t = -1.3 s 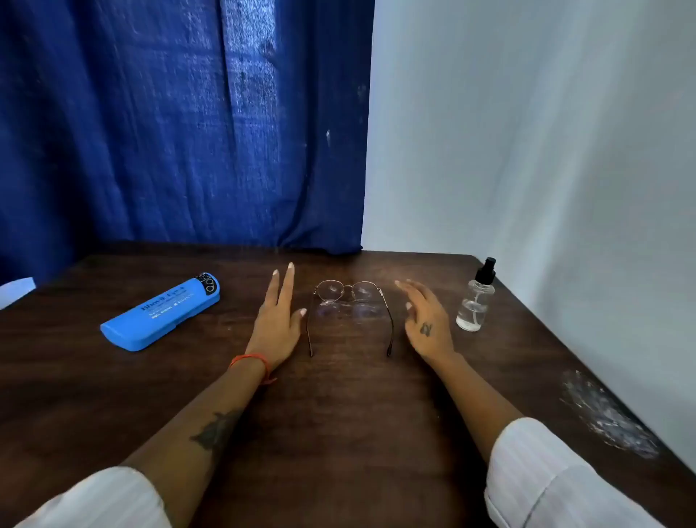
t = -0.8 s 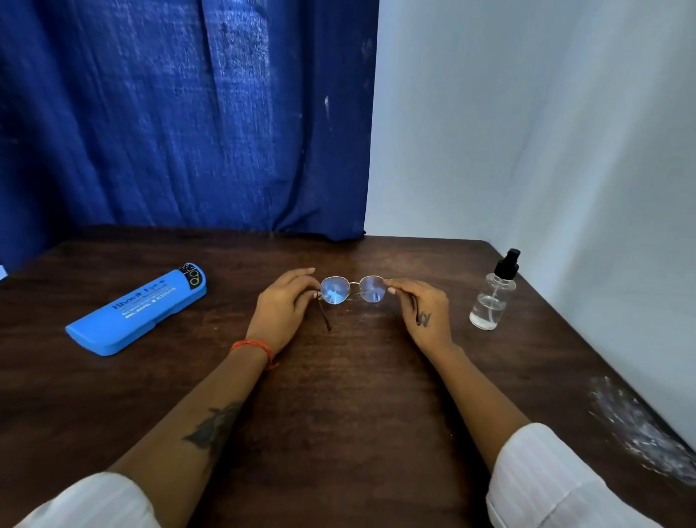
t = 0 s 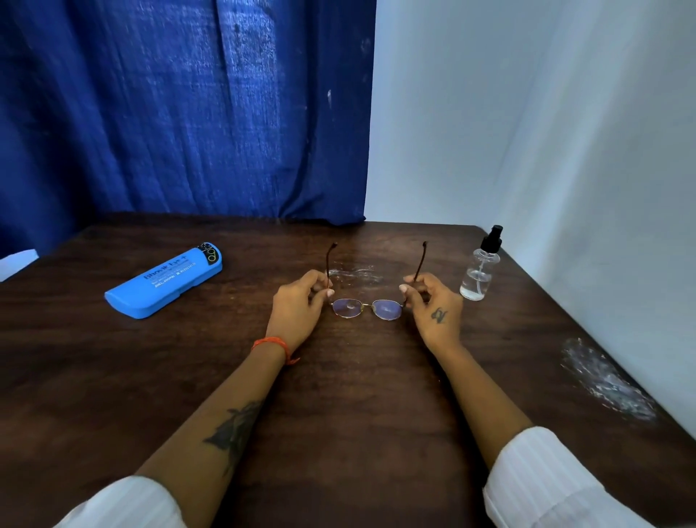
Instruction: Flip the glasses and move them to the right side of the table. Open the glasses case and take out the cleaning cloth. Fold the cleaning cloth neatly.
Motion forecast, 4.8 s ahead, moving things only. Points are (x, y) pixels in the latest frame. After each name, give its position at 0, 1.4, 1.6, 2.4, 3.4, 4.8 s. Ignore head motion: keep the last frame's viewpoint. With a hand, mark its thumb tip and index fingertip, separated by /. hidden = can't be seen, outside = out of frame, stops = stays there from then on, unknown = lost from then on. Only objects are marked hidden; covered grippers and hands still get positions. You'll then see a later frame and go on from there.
blue glasses case: (165, 280) (162, 281) (167, 279) (206, 300) stops
yellow cleaning cloth: hidden hidden hidden hidden (199, 303) (317, 336)
left hand: (329, 291)/(330, 285) (171, 297)/(110, 248) (170, 295)/(121, 249) (192, 327)/(181, 281) (196, 330)/(168, 259) (287, 333)/(297, 322)
right hand: (403, 287)/(406, 281) (186, 291)/(159, 253) (185, 289)/(164, 253) (220, 305)/(213, 273) (210, 283)/(213, 290) (306, 320)/(308, 305)

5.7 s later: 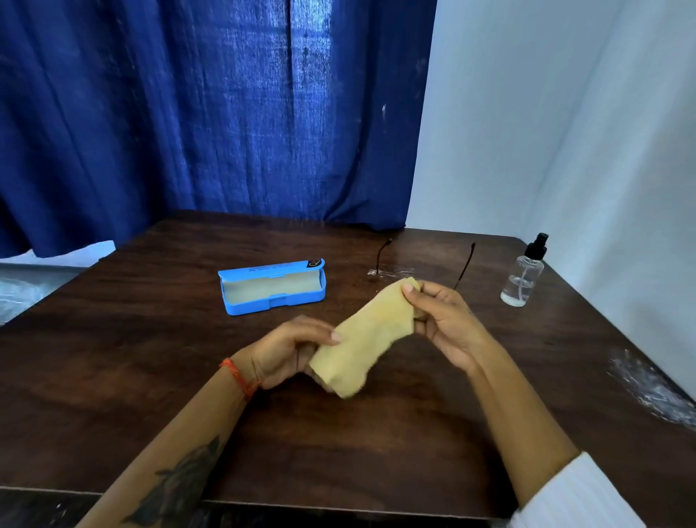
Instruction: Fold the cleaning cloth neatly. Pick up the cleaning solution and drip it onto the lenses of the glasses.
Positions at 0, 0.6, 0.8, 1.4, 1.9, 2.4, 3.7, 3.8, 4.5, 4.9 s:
yellow cleaning cloth: (364, 336) (368, 370) (368, 382) (368, 377) (373, 367) (372, 363) (388, 366) stops
clear spray bottle with black cap: (524, 273) (524, 273) (524, 273) (524, 273) (524, 273) (524, 273) (524, 273) (522, 265) (532, 265) (439, 299)
left hand: (341, 337)/(355, 345) (337, 325)/(346, 294) (345, 331)/(357, 314) (349, 343)/(351, 336) (347, 340)/(358, 335) (354, 349)/(359, 341) (375, 304)/(375, 269) (378, 306)/(380, 271) (380, 306)/(389, 293) (384, 303)/(390, 294)
right hand: (400, 288)/(390, 289) (365, 323)/(358, 317) (362, 356)/(352, 349) (372, 348)/(367, 336) (372, 361)/(370, 351) (377, 351)/(370, 341) (518, 253)/(547, 222) (508, 259)/(550, 226) (523, 244)/(584, 216) (421, 288)/(447, 241)

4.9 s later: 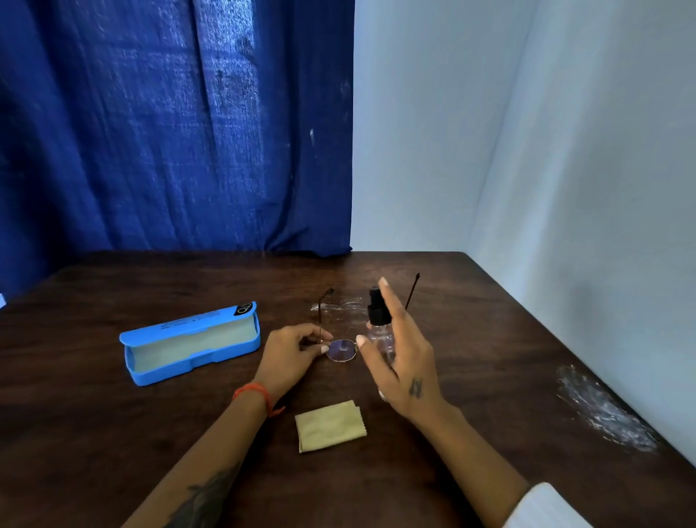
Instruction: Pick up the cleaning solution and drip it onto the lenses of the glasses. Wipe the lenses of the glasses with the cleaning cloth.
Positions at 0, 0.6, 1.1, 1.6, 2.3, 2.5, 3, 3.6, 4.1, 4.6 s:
thin metal-framed glasses: (360, 346) (360, 324) (363, 303) (367, 304) (363, 303) (362, 303) (354, 307) (353, 312) (357, 329) (354, 325)
yellow cleaning cloth: (331, 426) (331, 426) (331, 426) (331, 426) (331, 426) (331, 426) (331, 426) (330, 428) (350, 316) (336, 326)
clear spray bottle with black cap: (382, 341) (392, 341) (387, 337) (392, 333) (432, 326) (435, 315) (429, 320) stops
left hand: (327, 346)/(332, 334) (327, 320)/(329, 309) (328, 306)/(326, 294) (333, 307)/(331, 295) (328, 305)/(324, 293) (327, 306)/(323, 293) (320, 307)/(317, 295) (320, 310)/(319, 302) (327, 330)/(325, 319) (320, 326)/(321, 314)
right hand: (359, 334)/(382, 279) (365, 325)/(395, 274) (371, 339)/(379, 285) (376, 332)/(386, 280) (419, 310)/(446, 267) (418, 307)/(458, 265) (416, 307)/(454, 272) (322, 436)/(306, 409) (357, 314)/(350, 300) (351, 344)/(342, 329)

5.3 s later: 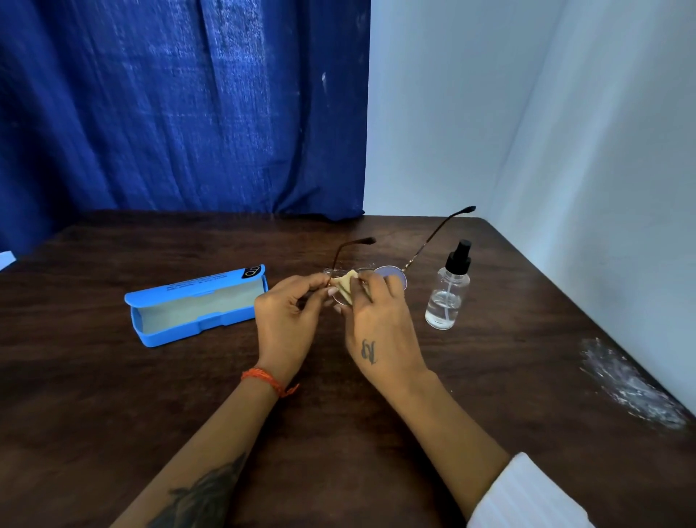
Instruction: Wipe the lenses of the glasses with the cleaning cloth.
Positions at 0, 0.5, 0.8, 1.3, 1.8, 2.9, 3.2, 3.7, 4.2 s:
thin metal-framed glasses: (369, 283) (369, 287) (366, 280) (359, 286) (365, 284) (343, 283) (344, 302) (346, 296) (331, 292)
yellow cleaning cloth: (347, 286) (350, 294) (345, 285) (338, 301) (336, 283) (389, 274) (383, 277) (386, 277) (382, 286)
left hand: (328, 289)/(328, 270) (324, 287)/(326, 271) (327, 289)/(329, 270) (313, 281)/(314, 267) (320, 285)/(319, 268) (295, 274)/(305, 256) (346, 296)/(353, 277) (347, 298)/(347, 290) (331, 289)/(332, 280)
right hand: (348, 314)/(358, 288) (349, 312)/(359, 304) (341, 300)/(351, 278) (364, 311)/(340, 296) (330, 307)/(345, 283) (380, 272)/(382, 271) (372, 276)/(376, 272) (376, 276)/(380, 277) (378, 290)/(382, 275)

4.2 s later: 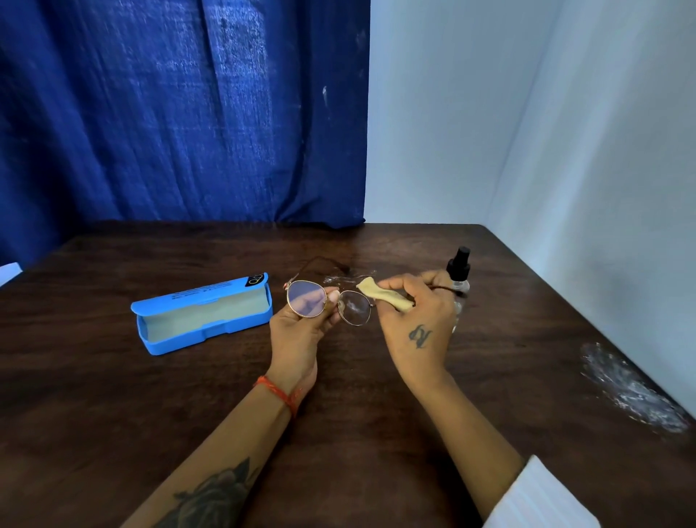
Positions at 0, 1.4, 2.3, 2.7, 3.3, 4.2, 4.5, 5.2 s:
thin metal-framed glasses: (333, 299) (322, 300) (328, 300) (328, 299) (320, 297) (332, 282) stops
yellow cleaning cloth: (383, 293) (352, 301) (346, 299) (355, 299) (355, 302) (366, 282) (344, 297) (347, 311)
right hand: (379, 297)/(383, 282) (370, 322)/(348, 311) (356, 317)/(342, 295) (366, 323)/(352, 302) (368, 319)/(356, 310) (370, 286)/(364, 259) (356, 318)/(342, 313) (360, 327)/(347, 323)

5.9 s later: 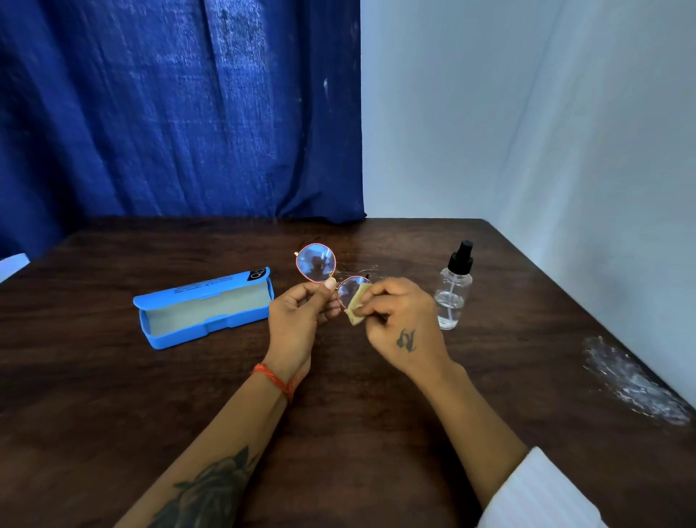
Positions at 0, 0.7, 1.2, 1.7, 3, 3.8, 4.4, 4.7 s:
thin metal-framed glasses: (335, 279) (333, 277) (344, 281) (343, 285) (311, 273) (301, 275) (307, 279) (306, 273)
yellow cleaning cloth: (358, 304) (364, 302) (341, 240) (344, 265) (345, 302) (358, 231) (387, 237) (401, 259)
left hand: (333, 281)/(339, 289) (331, 279)/(338, 288) (339, 284)/(347, 292) (339, 288)/(347, 292) (304, 268)/(317, 270) (295, 275)/(304, 277) (298, 277)/(307, 280) (298, 273)/(309, 273)
right hand: (370, 312)/(357, 310) (379, 313)/(360, 307) (358, 260)/(347, 235) (370, 279)/(344, 263) (356, 313)/(347, 300) (364, 241)/(367, 215) (395, 244)/(395, 231) (406, 270)/(403, 252)

